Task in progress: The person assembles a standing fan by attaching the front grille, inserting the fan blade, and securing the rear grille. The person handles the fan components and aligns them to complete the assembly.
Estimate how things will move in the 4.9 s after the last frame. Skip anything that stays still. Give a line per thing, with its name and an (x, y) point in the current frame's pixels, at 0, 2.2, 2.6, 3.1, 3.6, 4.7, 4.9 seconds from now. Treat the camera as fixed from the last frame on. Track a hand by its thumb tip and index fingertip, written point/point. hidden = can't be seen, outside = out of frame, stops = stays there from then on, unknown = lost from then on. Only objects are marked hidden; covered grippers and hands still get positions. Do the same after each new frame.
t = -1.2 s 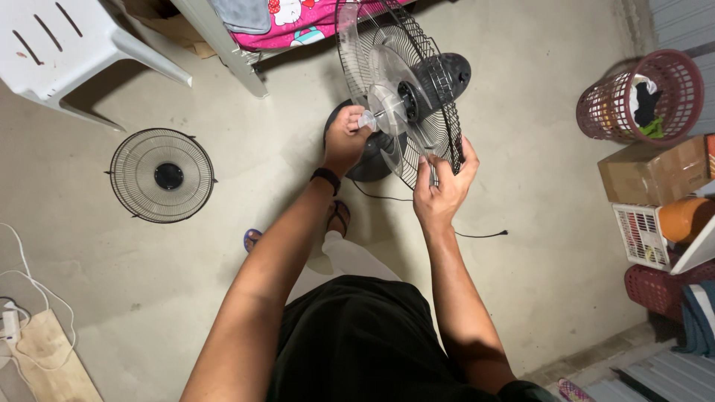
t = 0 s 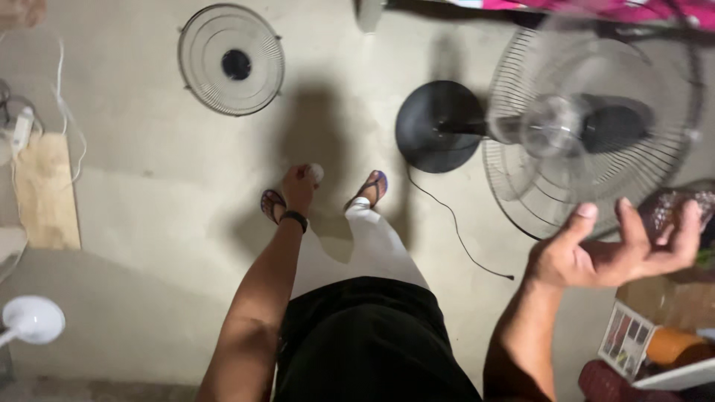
small translucent blade cap: (315, 173) hidden (239, 137) stops
clear plastic fan blade: (550, 125) (550, 125) (550, 125) (550, 125) (550, 125) (494, 130) (493, 132)
left hand: (309, 168)/(309, 166) (252, 125)/(253, 126) (270, 156)/(267, 155) (261, 173)/(263, 171) (409, 133)/(408, 124) (507, 96)/(508, 91) (505, 96)/(505, 89)
right hand: (593, 202)/(619, 202) (314, 185)/(319, 182) (310, 198)/(316, 193) (333, 201)/(341, 196) (479, 218)/(492, 216) (502, 213)/(509, 203) (506, 213)/(511, 204)

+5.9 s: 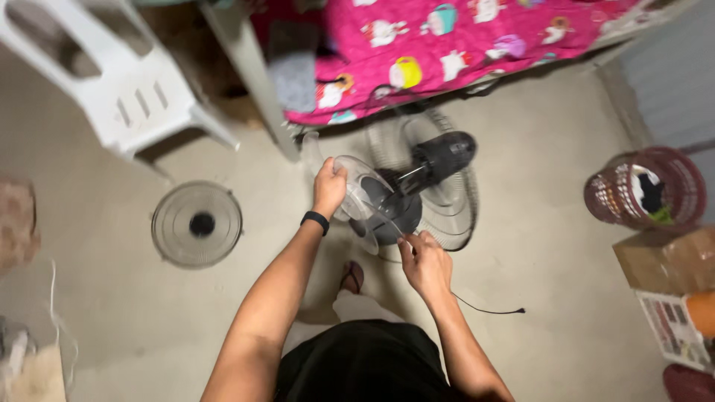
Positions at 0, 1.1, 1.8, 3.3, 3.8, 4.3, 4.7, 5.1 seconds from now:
clear plastic fan blade: (355, 201) (227, 313) (256, 294) (258, 249) (266, 242) (274, 234) stops
left hand: (342, 169)/(335, 159) (215, 353)/(204, 355) (244, 347)/(250, 345) (250, 252)/(250, 249) unknown
right hand: (400, 241)/(403, 238) (265, 314)/(263, 313) (289, 314)/(290, 309) (278, 345)/(281, 339) (280, 344)/(284, 339) (290, 346)/(294, 341) (306, 344)/(311, 337) (323, 337)/(328, 329)

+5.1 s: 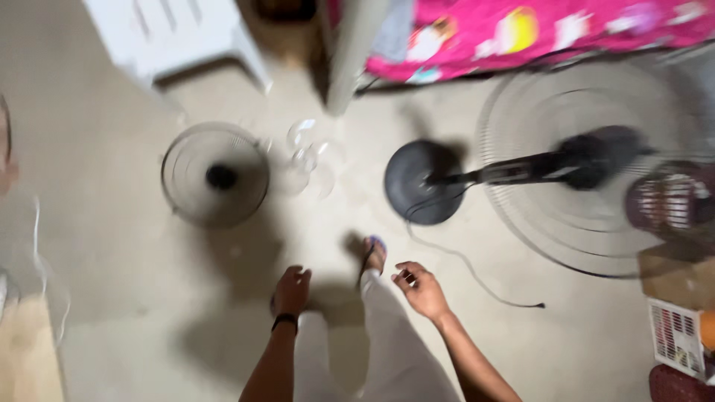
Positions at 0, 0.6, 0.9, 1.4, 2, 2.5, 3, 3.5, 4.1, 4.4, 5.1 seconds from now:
black ring lock nut: hidden (548, 164) (551, 160) (555, 154) (537, 149) (540, 152) (519, 154) (544, 155) (514, 159) stops
left hand: (308, 272)/(301, 268) (391, 210)/(384, 205) (456, 192)/(444, 182) (526, 167)/(524, 138) (515, 166)/(519, 143) (520, 163)/(512, 141) (503, 142)/(494, 163) (526, 166)/(515, 142) (495, 145)/(487, 153) (492, 140)/(483, 157) (498, 142)/(488, 151)
right hand: (394, 275)/(396, 267) (525, 248)/(525, 244) (585, 253)/(596, 257) (604, 226)/(635, 208) (598, 225)/(618, 204) (590, 226)/(608, 205) (585, 228)/(604, 209) (584, 230)/(607, 212) (579, 235)/(606, 215) (579, 236)/(605, 215) (586, 237)/(609, 217)

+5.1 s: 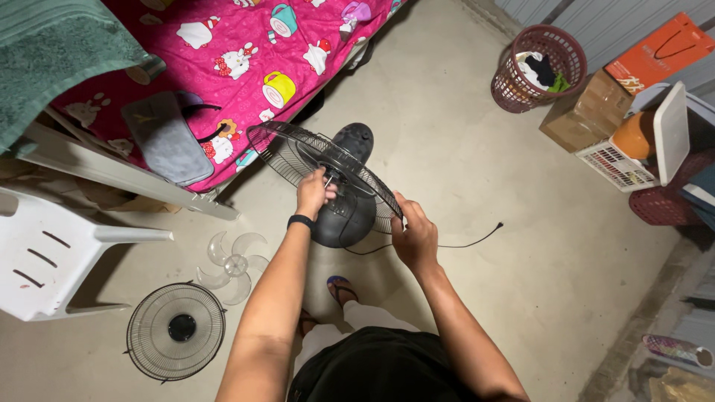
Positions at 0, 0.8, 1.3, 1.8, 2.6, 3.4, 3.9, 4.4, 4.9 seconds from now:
black ring lock nut: (331, 178) (329, 178) (331, 178) (332, 179) (333, 179) (332, 182) (332, 185) (323, 201) (300, 225)
left hand: (323, 168)/(327, 176) (330, 171)/(330, 178) (325, 170)/(327, 176) (325, 170)/(328, 178) (325, 172)/(324, 174) (332, 176)/(329, 178) (318, 177)/(332, 187) (312, 190)/(324, 196) (291, 213)/(313, 218)
right hand: (396, 217)/(395, 193) (391, 218)/(393, 193) (394, 218)/(394, 194) (394, 216)/(395, 193) (396, 217)/(396, 193) (396, 218)/(396, 194) (396, 218)/(396, 195) (392, 220)/(394, 196) (384, 227)/(403, 191)

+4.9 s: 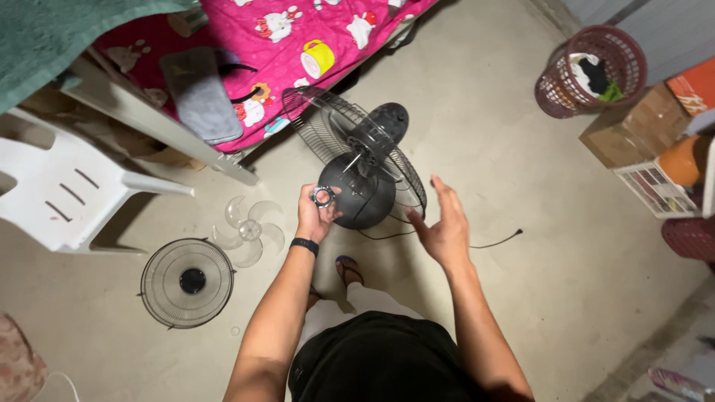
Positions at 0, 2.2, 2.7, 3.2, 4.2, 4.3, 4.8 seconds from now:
black ring lock nut: (322, 197) hidden hidden hidden (269, 311) stops
right hand: (409, 210)/(435, 176) (326, 340)/(328, 332) (321, 344)/(324, 336) (318, 342)/(321, 333) (328, 338)/(331, 326) (336, 333)/(340, 322) (396, 296)/(406, 290)

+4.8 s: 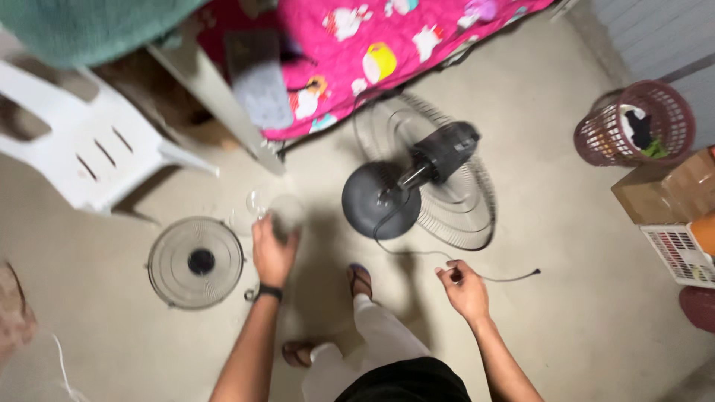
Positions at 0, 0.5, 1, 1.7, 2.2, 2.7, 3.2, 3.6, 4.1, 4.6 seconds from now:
black wire rear grille with open hub: (427, 170) (434, 189) (434, 191) (420, 197) (399, 209) (373, 234) (348, 260) (328, 305) (304, 363) (281, 359)
left hand: (296, 232)/(271, 213) (397, 137)/(401, 102) (401, 134)/(409, 120) (383, 139)/(393, 124) (356, 148)/(365, 134) (336, 168)/(322, 147) (287, 282)/(245, 288) (326, 377)/(326, 371) outside outside/(316, 399)
right hand: (438, 270)/(449, 265) (449, 255)/(473, 241) (459, 254)/(466, 243) (457, 255)/(462, 241) (450, 260)/(454, 242) (440, 275)/(439, 255) (425, 291)/(419, 285) (394, 306)/(389, 304) (357, 343)/(357, 342) (341, 346)/(345, 342)

